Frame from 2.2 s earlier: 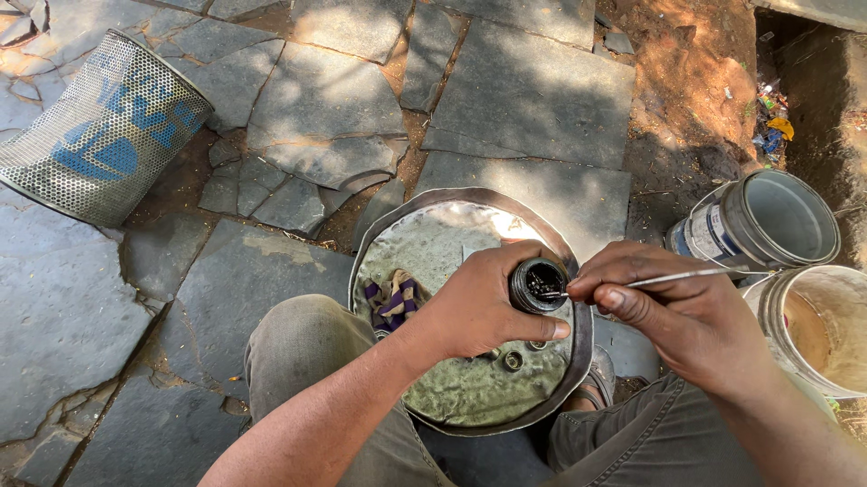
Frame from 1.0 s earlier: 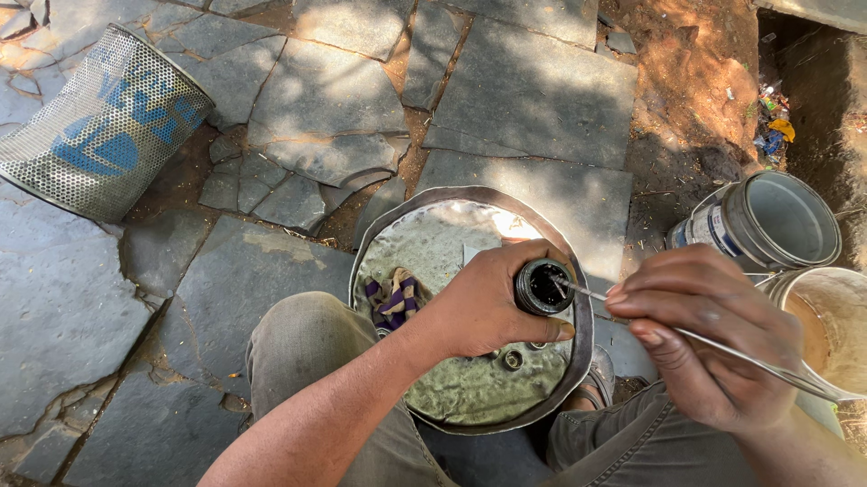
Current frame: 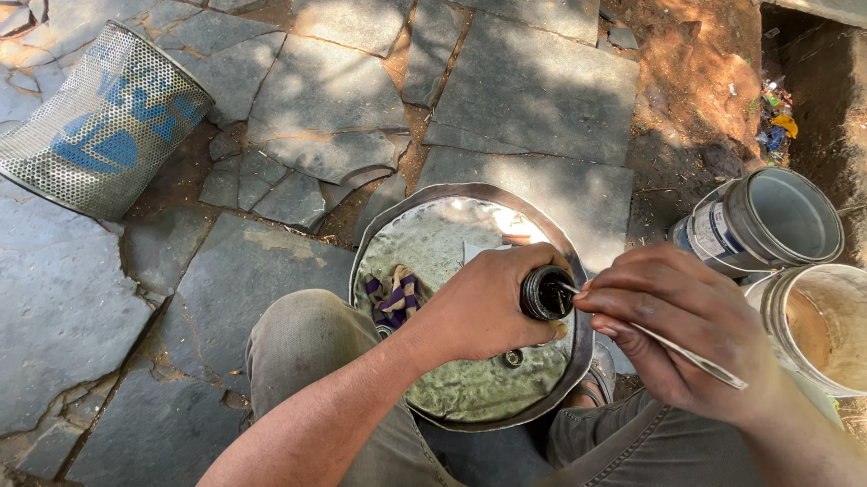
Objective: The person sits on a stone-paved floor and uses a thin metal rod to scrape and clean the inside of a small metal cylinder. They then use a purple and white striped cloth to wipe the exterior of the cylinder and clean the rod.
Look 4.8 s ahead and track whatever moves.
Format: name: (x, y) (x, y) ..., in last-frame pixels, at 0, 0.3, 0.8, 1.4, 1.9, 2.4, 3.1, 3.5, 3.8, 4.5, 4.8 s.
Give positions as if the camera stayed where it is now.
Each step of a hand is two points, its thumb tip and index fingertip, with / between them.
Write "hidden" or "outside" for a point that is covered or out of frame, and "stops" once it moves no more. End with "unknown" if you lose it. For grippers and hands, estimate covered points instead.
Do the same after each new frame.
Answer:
thin metal rod: (650, 334) (653, 301) (636, 257) (659, 279) (672, 298) (671, 309) (664, 332) (676, 329) (667, 324) (654, 348) (644, 342)
left hand: (561, 335)/(562, 283) (555, 321)/(555, 275) (556, 323)/(549, 274) (560, 332)/(563, 279) (565, 332)/(569, 280) (566, 337)/(571, 287) (557, 350)/(576, 296) (551, 349)/(578, 298) (552, 348)/(579, 299) (552, 315)/(574, 270) (549, 311)/(562, 265)
right hand: (597, 322)/(588, 296) (595, 299)/(592, 281) (613, 267)/(584, 274) (610, 292)/(587, 285) (616, 302)/(607, 279) (610, 310)/(601, 293) (599, 333)/(590, 309) (611, 326)/(603, 304) (608, 333)/(592, 318) (591, 330)/(590, 309) (586, 327)/(577, 293)

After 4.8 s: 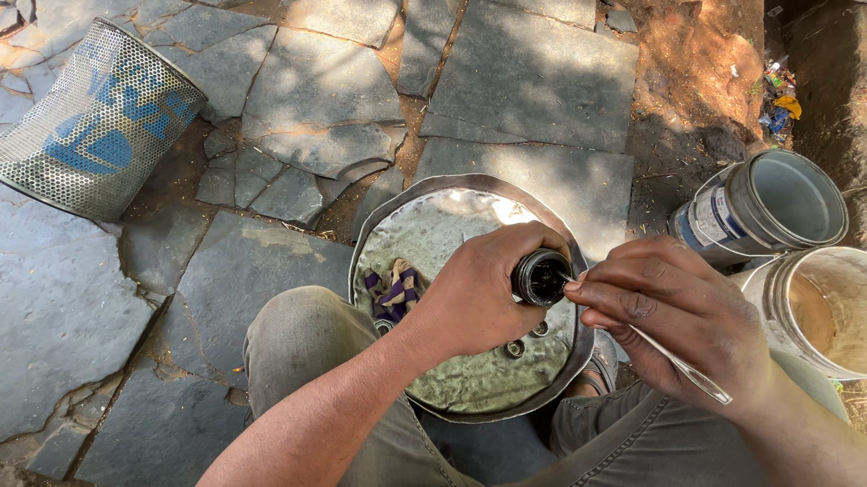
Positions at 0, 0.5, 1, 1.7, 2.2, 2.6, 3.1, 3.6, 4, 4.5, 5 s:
small dark metal cylinder: (542, 277) (540, 275) (539, 270) (543, 277) (542, 280) (544, 286) (544, 284) (544, 286) (541, 279) (551, 272) (538, 295)
thin metal rod: (645, 337) (618, 365) (685, 315) (679, 312) (652, 329) (658, 307) (653, 305) (644, 329) (681, 318) (632, 269) (608, 281)
left hand: (549, 306)/(561, 259) (558, 312)/(561, 265) (552, 301)/(557, 257) (551, 304)/(560, 261) (552, 308)/(559, 265) (543, 312)/(562, 263) (544, 310)/(560, 263) (545, 306)/(558, 265) (551, 316)/(559, 269) (577, 304)/(567, 253) (533, 312)/(547, 275)
right hand: (585, 322)/(576, 288) (569, 347)/(549, 313) (646, 308)/(642, 290) (642, 299)/(630, 281) (609, 323)/(599, 301) (607, 305)/(597, 284) (617, 310)/(595, 299) (600, 328)/(589, 314) (634, 308)/(628, 290) (607, 276)/(596, 258) (588, 281)/(579, 284)

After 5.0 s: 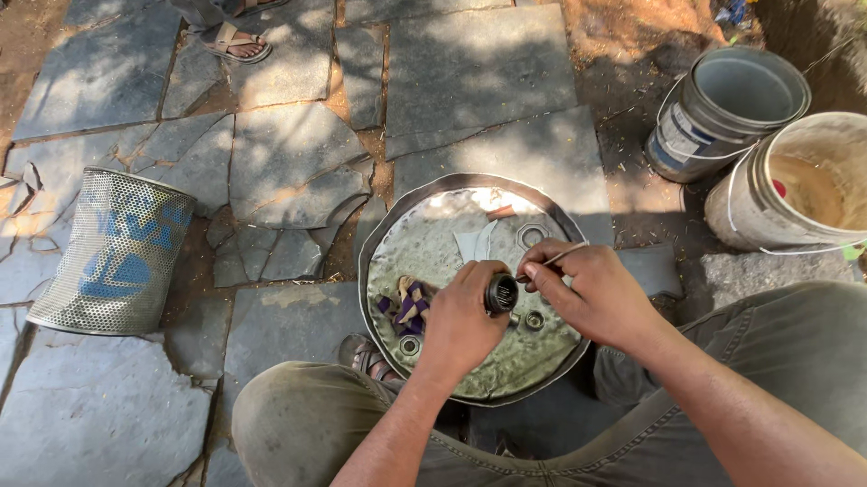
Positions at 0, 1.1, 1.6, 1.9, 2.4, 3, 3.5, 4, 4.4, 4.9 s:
small dark metal cylinder: (501, 292) (477, 281) (478, 282) (480, 283) (480, 281) (483, 285) stops
thin metal rod: (550, 261) (547, 273) (538, 299) (530, 304) (534, 295) (540, 295) (537, 308) (537, 296) stops
right hand: (530, 269)/(528, 272) (532, 279)/(518, 272) (520, 305)/(509, 294) (513, 313)/(499, 293) (517, 302)/(511, 287) (528, 306)/(512, 284) (524, 317)/(504, 299) (517, 302)/(506, 285) (520, 302)/(506, 289) (523, 307)/(506, 290)

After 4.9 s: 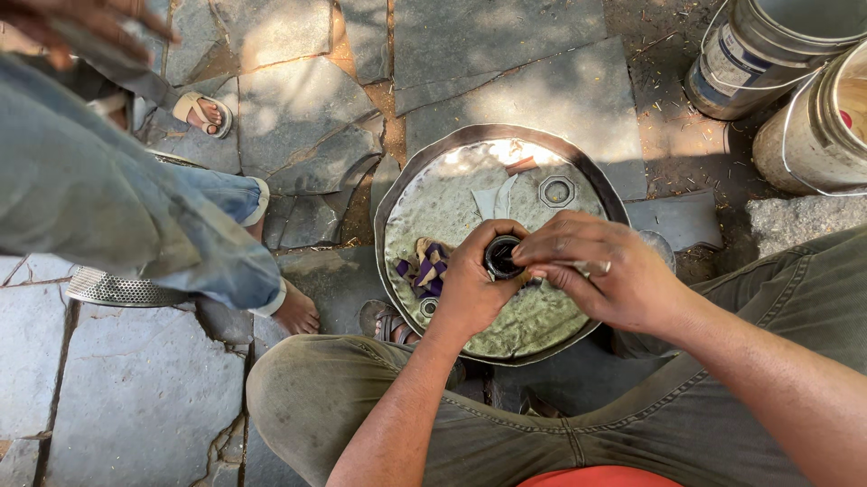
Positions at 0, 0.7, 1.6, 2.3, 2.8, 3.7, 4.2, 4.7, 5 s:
small dark metal cylinder: (504, 257) (510, 257) (494, 245) stops
thin metal rod: (558, 264) (562, 260) (560, 222) (550, 260) (538, 283) (558, 269) (572, 270) (568, 272) (560, 283)
left hand: (533, 277)/(522, 238) (523, 270)/(517, 234) (526, 266)/(507, 230) (529, 265)/(509, 227) (520, 262)/(504, 226) (515, 260)/(504, 224) (521, 258)/(505, 221) (520, 256)/(505, 222) (515, 251)/(496, 219)
right hand: (541, 276)/(523, 258) (539, 269)/(531, 251) (548, 224)/(528, 232) (533, 268)/(519, 253) (549, 293)/(509, 270) (536, 273)/(527, 258) (548, 270)/(536, 256) (544, 271)/(533, 257) (536, 280)/(527, 264)

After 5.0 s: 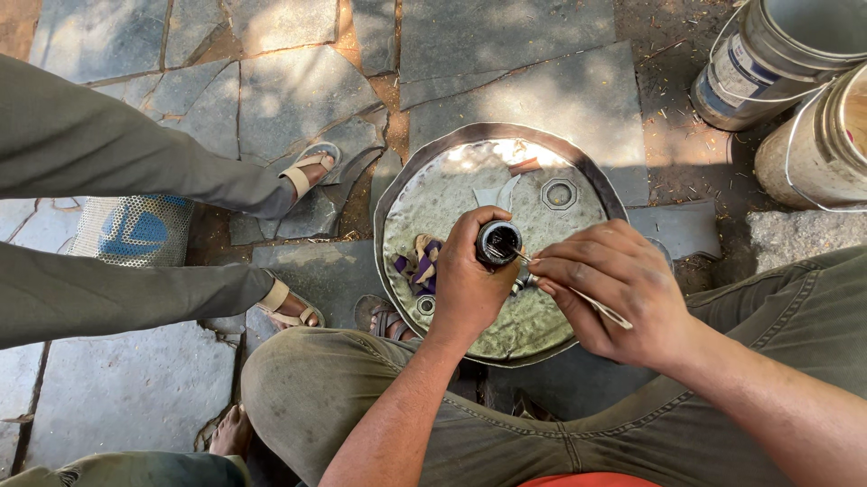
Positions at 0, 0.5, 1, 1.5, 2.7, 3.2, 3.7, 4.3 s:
small dark metal cylinder: (499, 242) (503, 245) (506, 250) (508, 255) (511, 258) (510, 258) (511, 258) (519, 260)
thin metal rod: (570, 287) (585, 271) (578, 275) (578, 270) (594, 292) (575, 285) (592, 271) (588, 263)
left hand: (522, 253)/(504, 219) (525, 255)/(506, 221) (527, 260)/(514, 224) (533, 268)/(522, 233) (526, 274)/(523, 235) (532, 270)/(526, 234) (529, 270)/(521, 236) (533, 277)/(525, 241)
right hand: (545, 283)/(537, 266) (555, 274)/(550, 258) (546, 276)/(539, 255) (547, 275)/(537, 254) (559, 289)/(553, 273) (543, 290)/(538, 271) (560, 276)/(553, 262) (556, 269)/(555, 253)

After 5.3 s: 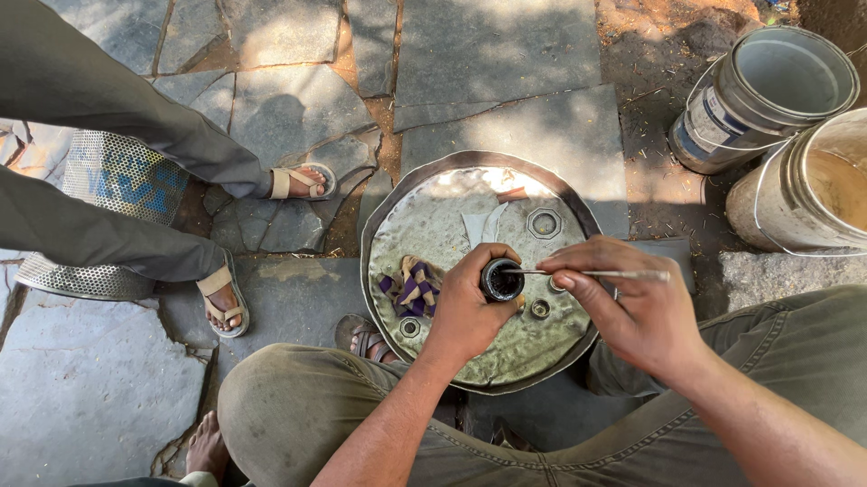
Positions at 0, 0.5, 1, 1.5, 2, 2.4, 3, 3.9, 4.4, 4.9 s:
small dark metal cylinder: (501, 279) (502, 281) (500, 280) (509, 287) (501, 277) (500, 274) (505, 280) (493, 268) (500, 258) (518, 243)
thin metal rod: (585, 273) (575, 310) (572, 306) (564, 305) (578, 267) (583, 280) (567, 301) (612, 215) (528, 231) (538, 213)
left hand: (524, 303)/(513, 265) (526, 305)/(517, 266) (524, 305)/(515, 266) (521, 304)/(520, 267) (526, 300)/(515, 263) (529, 303)/(517, 261) (529, 305)/(519, 266) (520, 294)/(510, 255) (526, 282)/(507, 229) (516, 286)/(497, 192)
right hand: (561, 278)/(550, 266) (544, 311)/(536, 296) (545, 305)/(537, 290) (545, 307)/(536, 287) (551, 274)/(538, 266) (556, 280)/(545, 267) (542, 301)/(530, 283) (599, 217)/(575, 224) (508, 290)/(506, 239) (510, 276)/(519, 224)

